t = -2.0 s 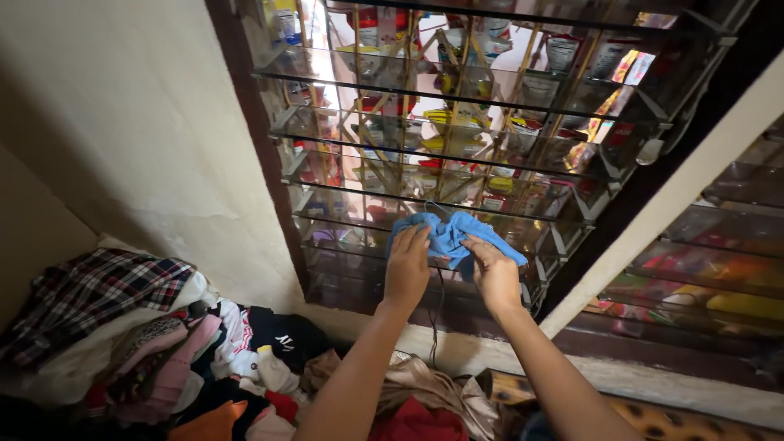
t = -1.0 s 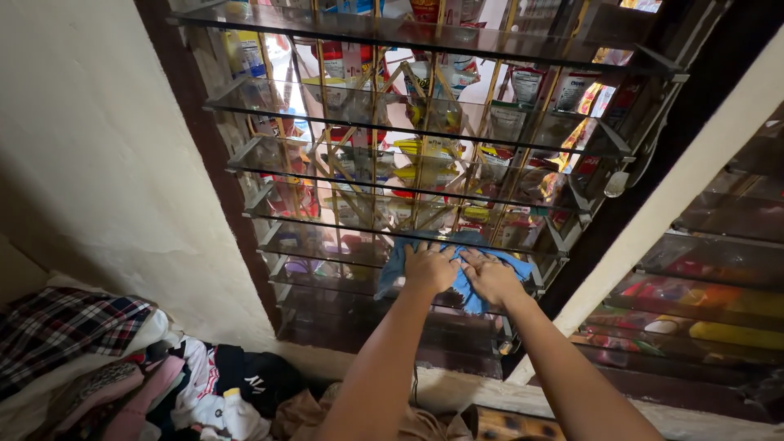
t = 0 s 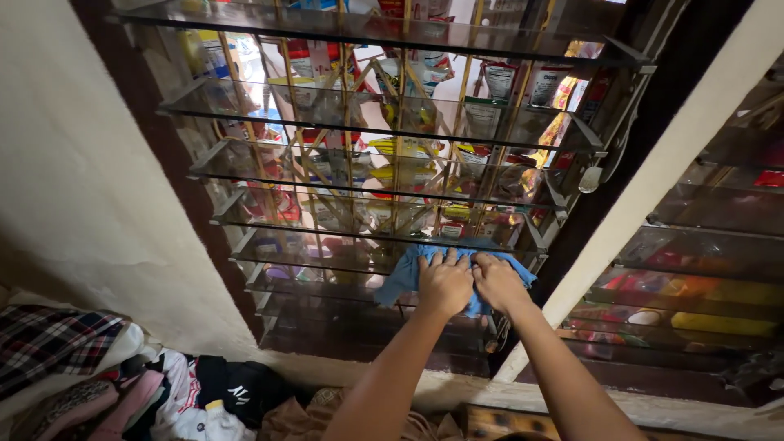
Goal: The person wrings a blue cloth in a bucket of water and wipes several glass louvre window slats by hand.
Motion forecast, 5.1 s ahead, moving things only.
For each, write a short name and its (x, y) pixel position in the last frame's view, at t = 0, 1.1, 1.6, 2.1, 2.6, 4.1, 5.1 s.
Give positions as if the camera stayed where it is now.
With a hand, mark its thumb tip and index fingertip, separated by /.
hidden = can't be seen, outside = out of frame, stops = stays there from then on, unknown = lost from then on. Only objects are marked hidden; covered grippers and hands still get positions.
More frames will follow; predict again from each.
blue cloth: (456, 273) (437, 265) (361, 254) (352, 253) (310, 259) (306, 268) (409, 299)
left hand: (468, 273)/(464, 257) (441, 267)/(440, 249) (359, 251)/(352, 229) (347, 243)/(345, 225) (301, 250)/(296, 234) (298, 266)/(295, 252) (362, 282)/(359, 269)
right hand: (477, 269)/(475, 259) (450, 275)/(453, 260) (373, 271)/(374, 251) (361, 259)/(364, 239) (325, 277)/(326, 260) (330, 291)/(317, 275) (449, 295)/(456, 282)

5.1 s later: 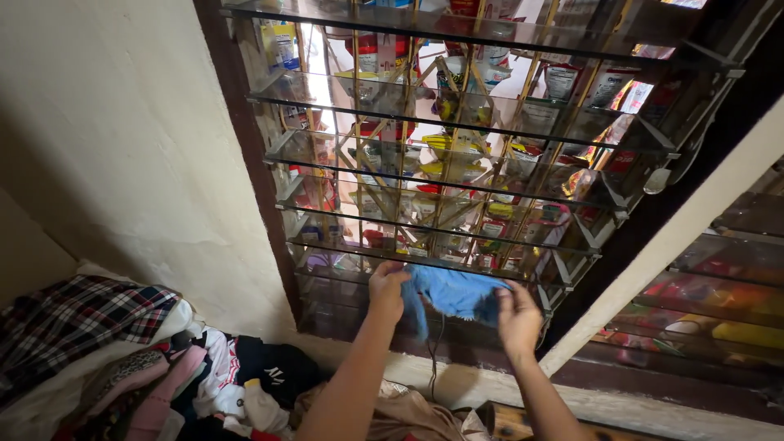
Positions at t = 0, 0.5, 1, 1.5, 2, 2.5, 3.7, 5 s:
blue cloth: (454, 294) (459, 286) (459, 282) (472, 287) (493, 286) (495, 284) (375, 259) (368, 273)
left hand: (407, 274)/(403, 261) (443, 285)/(440, 270) (447, 272)/(442, 253) (461, 295)/(465, 282) (490, 288)/(489, 275) (495, 283)/(494, 266) (365, 245)/(350, 229) (354, 272)/(352, 265)
right hand: (497, 292)/(503, 280) (457, 289)/(457, 276) (457, 277)/(461, 264) (478, 308)/(477, 294) (501, 289)/(503, 276) (507, 281)/(513, 273) (370, 269)/(372, 251) (381, 294)/(370, 275)

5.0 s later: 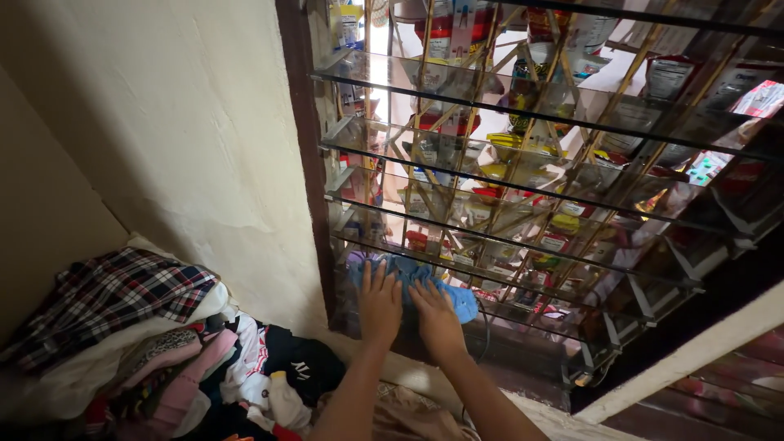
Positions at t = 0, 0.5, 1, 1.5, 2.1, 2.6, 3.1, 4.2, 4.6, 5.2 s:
blue cloth: (410, 284) (430, 319) (437, 314) (441, 300) (444, 307) (423, 304) (398, 288) (439, 325) (519, 347) (537, 336)
left hand: (397, 282)/(394, 274) (421, 332)/(415, 325) (443, 331)/(446, 312) (453, 310)/(447, 289) (444, 319)/(446, 304) (422, 313)/(413, 295) (397, 285)/(389, 268) (442, 335)/(440, 320) (529, 376)/(533, 358) (537, 356)/(535, 333)
right hand: (423, 308)/(412, 287) (454, 354)/(439, 329) (445, 351)/(449, 321) (453, 318)/(454, 299) (449, 330)/(452, 308) (434, 336)/(433, 315) (403, 311)/(404, 292) (465, 354)/(456, 346) (538, 392)/(534, 376) (538, 359)/(539, 340)

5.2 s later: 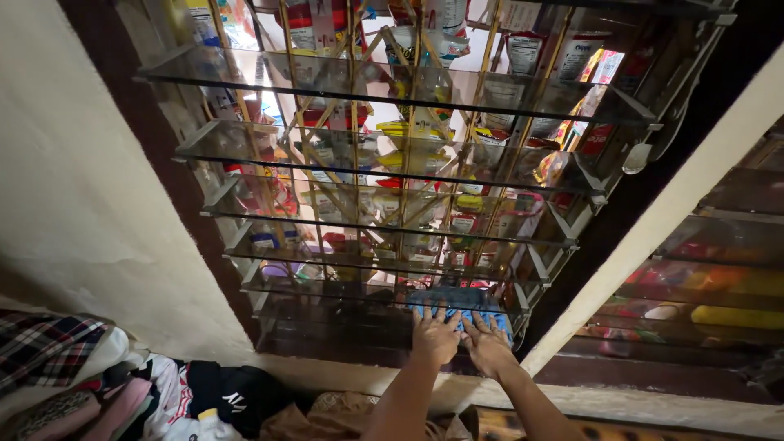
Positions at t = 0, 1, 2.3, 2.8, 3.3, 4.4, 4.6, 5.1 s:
blue cloth: (461, 314) (460, 313) (450, 307) (444, 318) (448, 369) (466, 354) (469, 353) (470, 362)
left hand: (461, 333)/(458, 312) (463, 325)/(458, 301) (443, 314)/(438, 293) (435, 338)/(439, 315) (434, 395)/(438, 374) (433, 344)/(420, 332) (428, 365)/(420, 342) (421, 351)/(416, 342)
right hand: (465, 336)/(465, 317) (467, 326)/(469, 306) (448, 320)/(451, 297) (455, 342)/(453, 321) (459, 395)/(450, 372) (510, 339)/(504, 343) (526, 341)/(518, 340) (526, 355)/(517, 349)

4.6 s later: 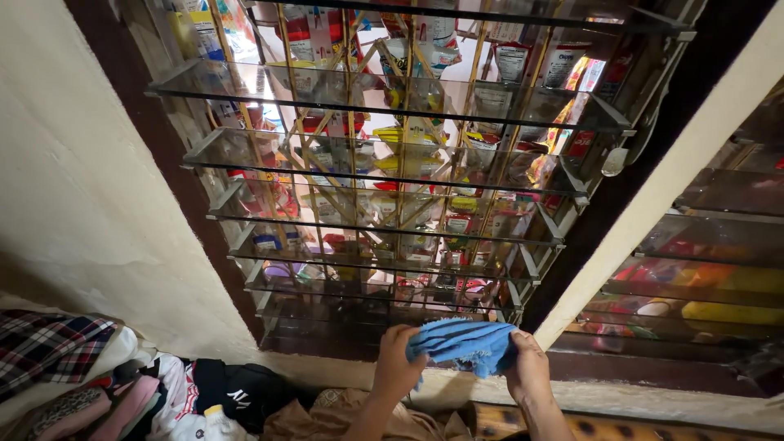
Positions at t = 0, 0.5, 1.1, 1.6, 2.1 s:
blue cloth: (463, 344) (464, 353) (477, 317) (541, 292) (538, 317)
left hand: (424, 356)/(416, 334) (417, 343)/(412, 335) (475, 323)/(464, 298) (533, 302)/(535, 276) (523, 331)/(538, 310)
right hand: (518, 333)/(510, 332) (518, 346)/(509, 340) (500, 322)/(493, 316) (552, 319)/(556, 297) (549, 319)/(546, 301)

